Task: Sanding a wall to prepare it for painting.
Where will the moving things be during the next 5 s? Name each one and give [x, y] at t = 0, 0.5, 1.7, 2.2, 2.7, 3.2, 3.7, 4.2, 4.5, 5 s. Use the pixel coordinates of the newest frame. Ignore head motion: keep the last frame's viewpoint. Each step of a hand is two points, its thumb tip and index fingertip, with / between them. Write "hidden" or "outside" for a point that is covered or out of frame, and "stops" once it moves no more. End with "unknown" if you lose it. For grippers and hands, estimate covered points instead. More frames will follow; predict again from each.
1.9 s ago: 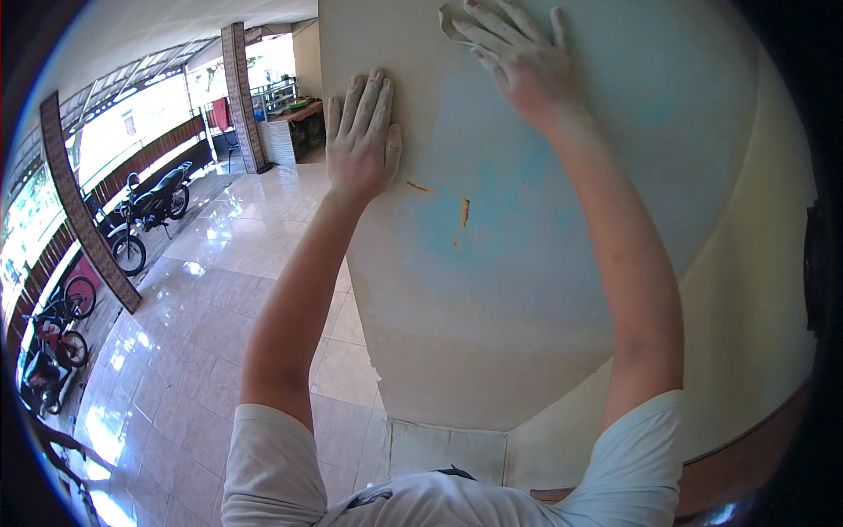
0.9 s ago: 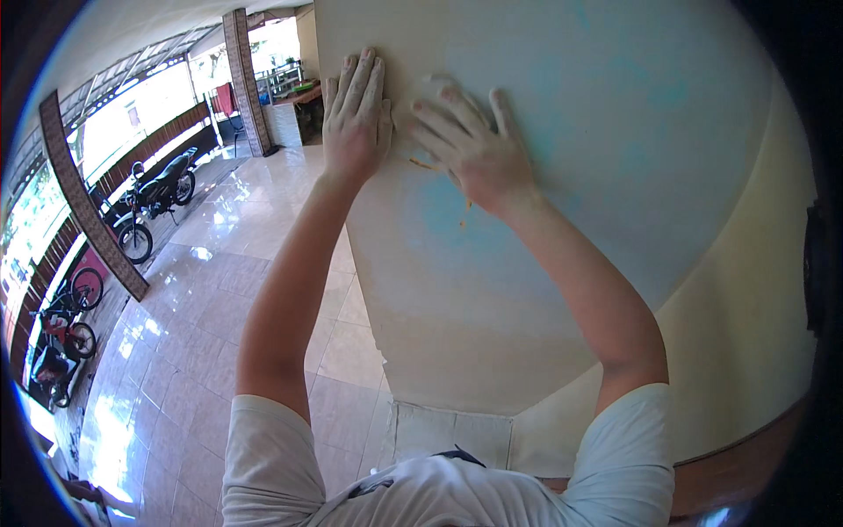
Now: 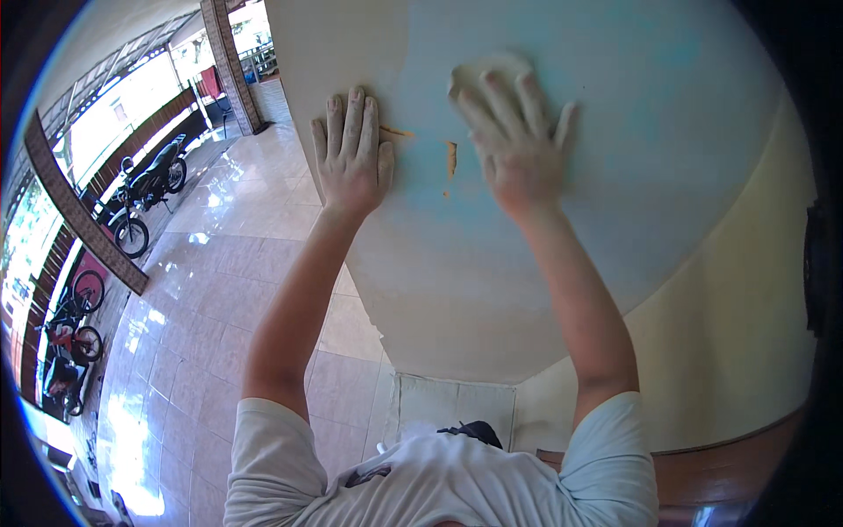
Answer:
dusty piece of sandpaper: [490, 80] [486, 177] [556, 169] [612, 120] [576, 207] [568, 177] [533, 301] [587, 216] [586, 185] [568, 177]
left hand: [382, 140]/[367, 97] [408, 187]/[398, 150] [416, 199]/[405, 164] [485, 88]/[481, 38] [494, 113]/[496, 67] [488, 146]/[488, 103] [481, 171]/[485, 132] [475, 186]/[478, 149] [482, 178]/[486, 142] outside
right hand: [480, 132]/[471, 89] [491, 210]/[471, 185] [532, 198]/[533, 167] [581, 149]/[587, 112] [549, 229]/[554, 199] [539, 207]/[544, 173] [515, 326]/[521, 301] [560, 248]/[570, 217] [555, 212]/[558, 179] unknown

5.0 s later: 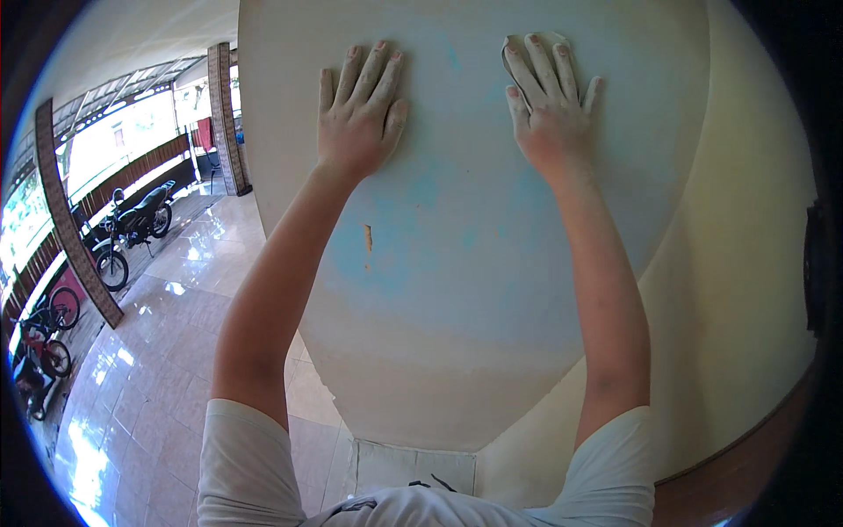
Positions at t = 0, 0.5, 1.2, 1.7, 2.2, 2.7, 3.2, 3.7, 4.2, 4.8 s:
dusty piece of sandpaper: [491, 248] [469, 242] [485, 141] [451, 336] [542, 216] [488, 269] [444, 309] [467, 316] [523, 300] [552, 308]
left hand: [398, 100]/[400, 54] [393, 112]/[390, 69] [387, 125]/[386, 73] [403, 215]/[404, 175] [399, 261]/[401, 229] [392, 297]/[396, 273] [389, 298]/[395, 275] [392, 302]/[396, 280] [406, 307]/[401, 279] [444, 319]/[448, 293]

